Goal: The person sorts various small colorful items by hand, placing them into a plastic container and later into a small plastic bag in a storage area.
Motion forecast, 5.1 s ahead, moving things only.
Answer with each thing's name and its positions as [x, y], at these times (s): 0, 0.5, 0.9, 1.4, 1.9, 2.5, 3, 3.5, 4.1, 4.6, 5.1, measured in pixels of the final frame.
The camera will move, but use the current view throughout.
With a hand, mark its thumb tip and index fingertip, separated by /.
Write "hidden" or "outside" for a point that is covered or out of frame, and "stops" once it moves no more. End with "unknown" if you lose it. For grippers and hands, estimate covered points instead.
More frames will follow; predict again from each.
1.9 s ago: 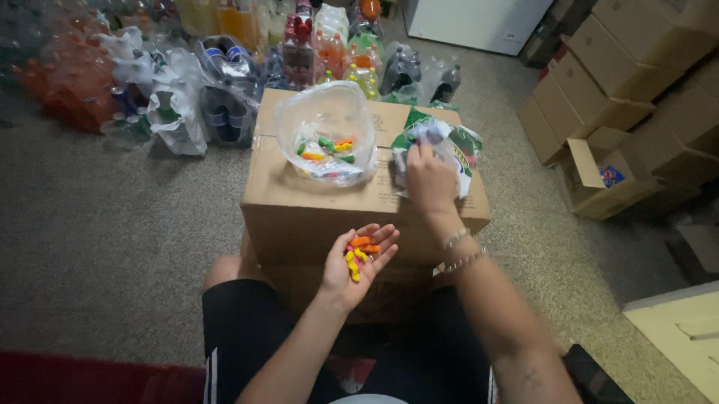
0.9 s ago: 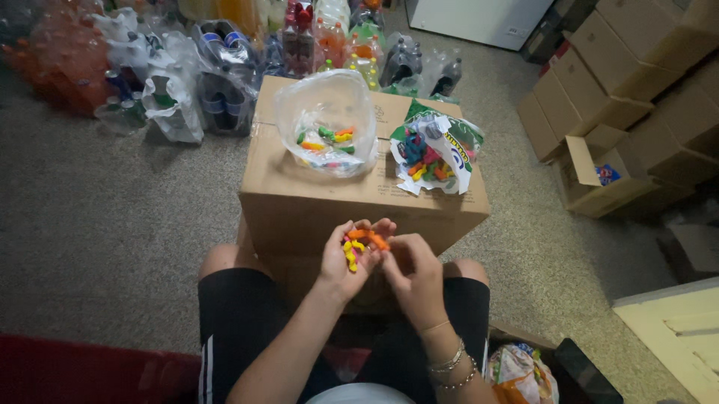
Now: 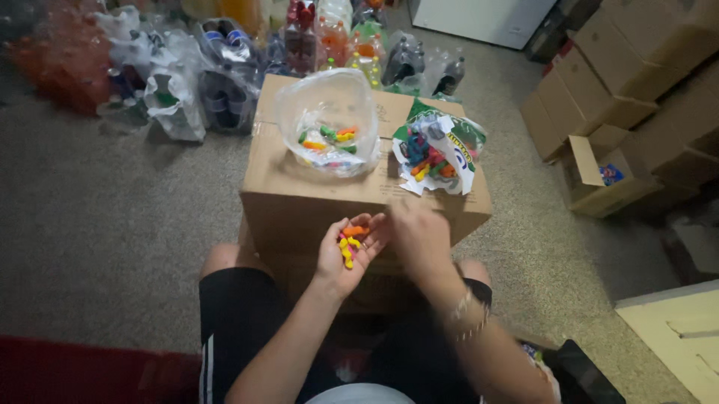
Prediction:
orange balloon: [355, 231] [360, 237] [416, 166] hidden hidden hidden hidden hidden hidden hidden hidden
yellow balloon: [354, 242] [361, 250] [359, 244] [349, 241] [356, 237] [380, 214] hidden hidden hidden hidden hidden
yellow balloon: [347, 255] [352, 259] [352, 259] [345, 257] [351, 257] [351, 258] [347, 256] [346, 256] [353, 257] [355, 271] [426, 190]
pink balloon: hidden hidden hidden hidden [346, 238] [352, 242] [346, 239] [347, 239] [352, 246] [356, 252] [372, 243]
left hand: [348, 218]/[367, 215] [357, 222]/[381, 217] [353, 223]/[373, 222] [346, 221]/[363, 222] [351, 219]/[377, 214] [342, 214]/[379, 214] [341, 216]/[371, 216] [337, 213]/[373, 209] [345, 215]/[352, 243] [356, 238]/[358, 239] [369, 230]/[370, 220]
right hand: [394, 214]/[395, 208] [373, 239]/[371, 232] [422, 176]/[423, 179] [419, 155]/[419, 160] [364, 261]/[365, 240] [384, 238]/[379, 230] [428, 160]/[428, 165] [364, 262]/[360, 249] [352, 273]/[353, 258] [365, 270]/[365, 265] [438, 203]/[435, 196]

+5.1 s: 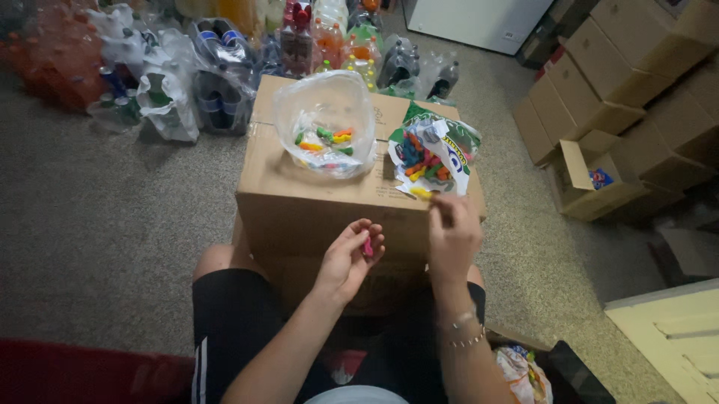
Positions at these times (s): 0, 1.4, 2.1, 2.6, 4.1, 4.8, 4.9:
orange balloon: hidden hidden hidden [343, 117] [348, 238] [370, 258] [375, 262]
green balloon: hidden hidden hidden hidden [352, 265] [362, 272] [363, 277]
left hand: [364, 233]/[366, 222] [427, 163]/[440, 152] [338, 135]/[341, 124] [339, 124]/[342, 114] [345, 248]/[346, 241] [358, 259]/[362, 252] [364, 264]/[369, 257]
right hand: [433, 206]/[431, 199] [411, 215]/[415, 192] [409, 218]/[416, 191] [411, 220]/[416, 191] [411, 158]/[412, 153] [376, 270]/[362, 247] [385, 271]/[370, 249]

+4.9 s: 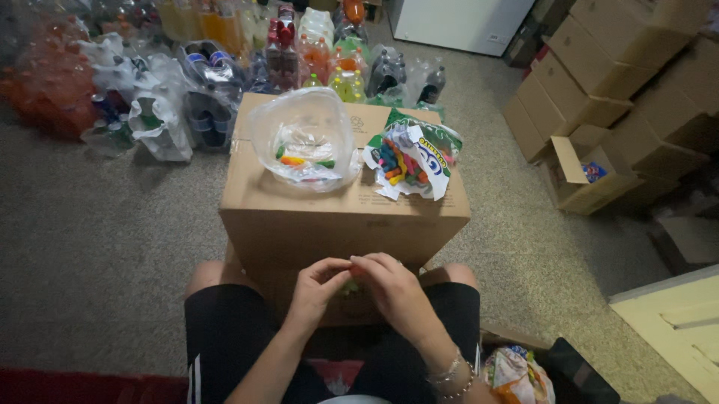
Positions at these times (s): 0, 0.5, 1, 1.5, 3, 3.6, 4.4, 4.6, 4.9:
orange balloon: [356, 272] [385, 201] hidden hidden hidden hidden hidden hidden hidden
yellow balloon: hidden hidden hidden hidden hidden hidden [316, 167] [318, 198] [334, 266]
blue balloon: hidden hidden hidden hidden hidden hidden [311, 149] [307, 174] [324, 243]
green balloon: hidden hidden hidden hidden hidden hidden hidden [307, 153] [325, 221]
pink balloon: hidden hidden hidden hidden hidden hidden [307, 156] [296, 189] [315, 261]
blue balloon: hidden hidden hidden hidden hidden hidden hidden [294, 204] [313, 275]
left hand: [350, 274]/[354, 266] [348, 275]/[350, 262] [352, 282]/[354, 271] [338, 261]/[338, 254] [308, 197]/[304, 199] [336, 183]/[323, 165] [313, 130]/[314, 143] [306, 161]/[307, 155] [323, 234]/[327, 219]
right hand: [367, 280]/[351, 259] [394, 224]/[381, 204] [402, 166]/[402, 159] [352, 285]/[348, 273] [333, 206]/[336, 195] [336, 212]/[341, 197] [326, 210]/[338, 188] [330, 211]/[335, 185] [341, 266]/[334, 252]

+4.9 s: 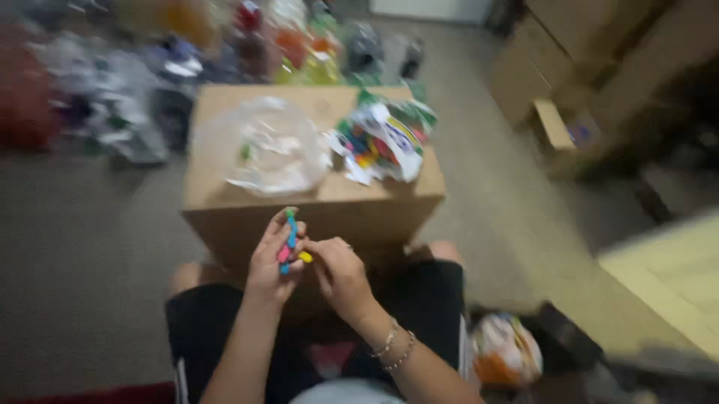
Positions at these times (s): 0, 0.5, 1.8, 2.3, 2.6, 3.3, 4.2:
yellow balloon: [304, 257] [313, 284] [359, 156] hidden hidden hidden hidden
blue balloon: [292, 235] [305, 267] [288, 264] [291, 263] [301, 265] [320, 279] [350, 132]
green balloon: [291, 212] hidden [291, 248] [292, 247] [300, 246] [322, 261] [306, 254]
pink balloon: [284, 254] [299, 279] [285, 279] [284, 278] [292, 284] hidden [307, 286]
blue balloon: [284, 268] [297, 290] [286, 289] [287, 290] [291, 295] hidden hidden
left hand: [290, 226]/[293, 210] [304, 262]/[306, 259] [280, 259]/[287, 260] [285, 256]/[292, 258] [300, 256]/[302, 243] [323, 267]/[325, 255] [310, 259]/[312, 249]
right hand: [309, 257]/[299, 243] [325, 291]/[322, 284] [366, 171]/[359, 164] [357, 162]/[354, 145] [317, 262]/[310, 253] [323, 273]/[326, 265] [346, 146]/[346, 152]

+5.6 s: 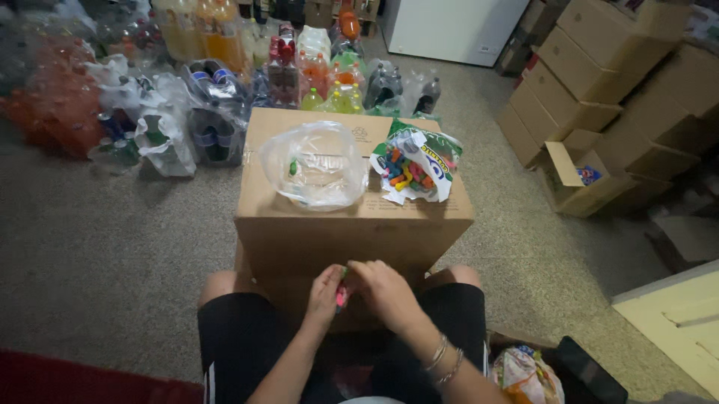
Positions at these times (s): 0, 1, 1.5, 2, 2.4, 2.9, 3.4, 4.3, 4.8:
green balloon: [344, 273] [396, 172] hidden hidden hidden hidden hidden hidden hidden
pink balloon: [340, 299] [338, 297] [334, 295] [333, 294] [341, 286] [394, 150] hidden hidden hidden
blue balloon: hidden [335, 309] [332, 307] [333, 304] [334, 301] [333, 300] [332, 300] [345, 282] [352, 272]
right hand: [357, 286]/[350, 269] [407, 184]/[398, 179] [389, 160]/[393, 158] [338, 298]/[337, 290] [343, 291]/[342, 285] [401, 166]/[402, 164] [397, 151]/[400, 157] [345, 297]/[342, 284] [361, 291]/[359, 277]

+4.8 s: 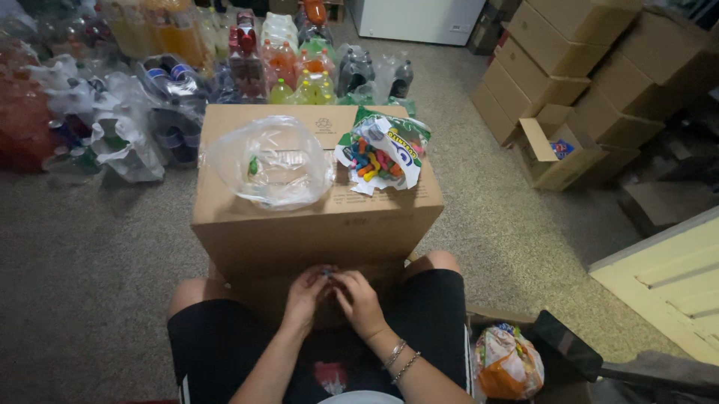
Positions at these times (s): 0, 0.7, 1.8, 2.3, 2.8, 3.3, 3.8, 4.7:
blue balloon: [327, 272] [365, 176] hidden hidden hidden hidden hidden hidden
orange balloon: hidden [326, 286] [359, 238] hidden hidden hidden hidden hidden
left hand: [326, 276]/[329, 268] [322, 274]/[326, 276] [350, 242]/[350, 234] [388, 140]/[383, 139] [401, 135]/[400, 130] [346, 174]/[354, 186] [258, 175]/[221, 170] [286, 173]/[280, 161]
right hand: [337, 291]/[333, 276] [377, 188]/[373, 179] [375, 273]/[366, 260] [377, 272]/[370, 266] [371, 275]/[368, 273] [369, 277]/[362, 273] [365, 282]/[356, 278] [365, 284]/[357, 279]

